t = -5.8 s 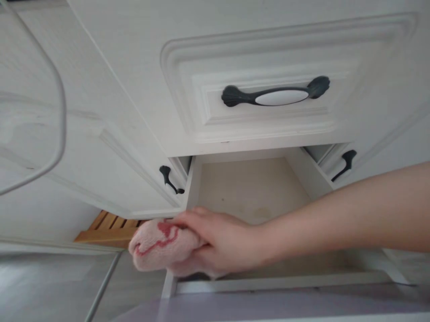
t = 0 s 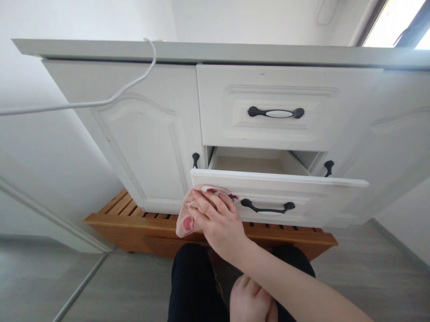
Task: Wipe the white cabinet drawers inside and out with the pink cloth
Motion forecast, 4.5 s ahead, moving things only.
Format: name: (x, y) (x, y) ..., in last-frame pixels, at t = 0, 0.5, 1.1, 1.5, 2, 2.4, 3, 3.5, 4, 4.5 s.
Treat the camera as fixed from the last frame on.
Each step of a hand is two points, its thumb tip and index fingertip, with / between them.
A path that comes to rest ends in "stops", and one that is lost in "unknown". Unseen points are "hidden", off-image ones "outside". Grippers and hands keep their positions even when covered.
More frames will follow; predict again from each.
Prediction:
pink cloth with red pattern: (191, 215) (194, 213) (198, 197) (209, 188) (207, 169) (234, 166) (294, 164) (203, 167) (252, 193) (302, 181)
white drawer with black handle: (269, 190) (271, 184) (262, 178) (260, 169) stops
left hand: (266, 286)/(273, 285) (275, 218)/(280, 202) (268, 205)/(271, 186) (265, 193)/(267, 174) (241, 244)/(243, 230) (234, 297)/(241, 273) (236, 304)/(241, 291) (236, 302)/(240, 290) (236, 303)/(240, 292) (236, 307)/(241, 296)
right hand: (198, 219)/(190, 209) (200, 214)/(191, 207) (207, 202)/(198, 193) (216, 192)/(207, 183) (210, 175)/(203, 168) (242, 167)/(232, 161) (298, 169)/(299, 156) (212, 173)/(201, 165) (258, 192)/(251, 188) (309, 188)/(301, 178)

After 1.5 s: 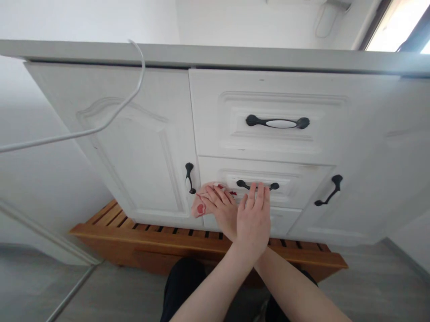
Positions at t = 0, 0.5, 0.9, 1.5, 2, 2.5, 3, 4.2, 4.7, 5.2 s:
pink cloth with red pattern: (203, 201) (201, 182) (230, 179) (297, 179) (196, 180) (250, 208) (306, 198) (311, 177) (287, 212) (246, 190)
left hand: (265, 210)/(267, 189) (237, 269)/(240, 252) outside/(237, 298) outside/(237, 320) outside/(236, 320) outside outside outside outside unknown
right hand: (211, 206)/(201, 196) (204, 188)/(196, 180) (239, 181)/(228, 173) (302, 184)/(303, 170) (206, 186)/(194, 177) (258, 207)/(249, 203) (314, 207)/(305, 195) (312, 185)/(318, 169) (294, 225)/(292, 206) (254, 195)/(249, 182)

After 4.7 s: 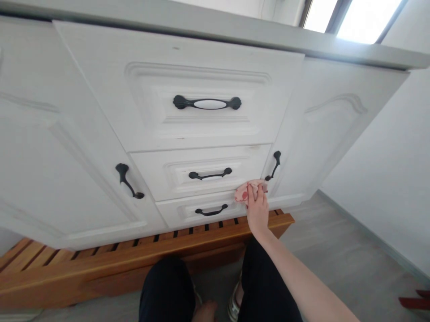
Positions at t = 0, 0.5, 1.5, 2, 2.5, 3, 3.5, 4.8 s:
pink cloth with red pattern: (246, 191) (191, 182) (226, 179) (246, 181) (253, 257) (257, 252) (265, 264) hidden
white drawer with black handle: (210, 208) (210, 208) (210, 208) (210, 208) (210, 208) (210, 208) (209, 229) (201, 242)
right hand: (252, 202)/(249, 186) (202, 184)/(193, 172) (230, 182)/(228, 184) (252, 187)/(246, 183) (257, 253)/(254, 240) (262, 250)/(258, 243) (275, 249)/(270, 252) unknown

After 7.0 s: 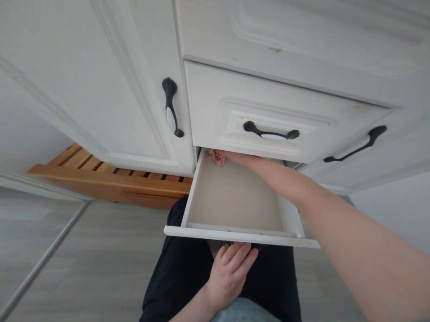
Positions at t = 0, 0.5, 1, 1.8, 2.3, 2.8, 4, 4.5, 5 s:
pink cloth with red pattern: (217, 157) (244, 168) (270, 177) (261, 171) (239, 170) (213, 171) (265, 203) (229, 160) (227, 162)

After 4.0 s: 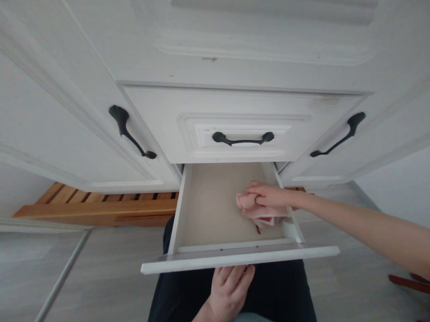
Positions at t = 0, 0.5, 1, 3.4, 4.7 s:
pink cloth with red pattern: (259, 209) (216, 169) (215, 172) (251, 208) (170, 259)
left hand: (244, 276)/(253, 269) (243, 278)/(252, 269) (244, 279)/(254, 270) (240, 276)/(253, 272) (244, 285)/(253, 282)
right hand: (257, 201)/(245, 201) (209, 170)/(202, 165) (218, 180)/(204, 168) (255, 210)/(254, 207) (201, 251)/(185, 256)

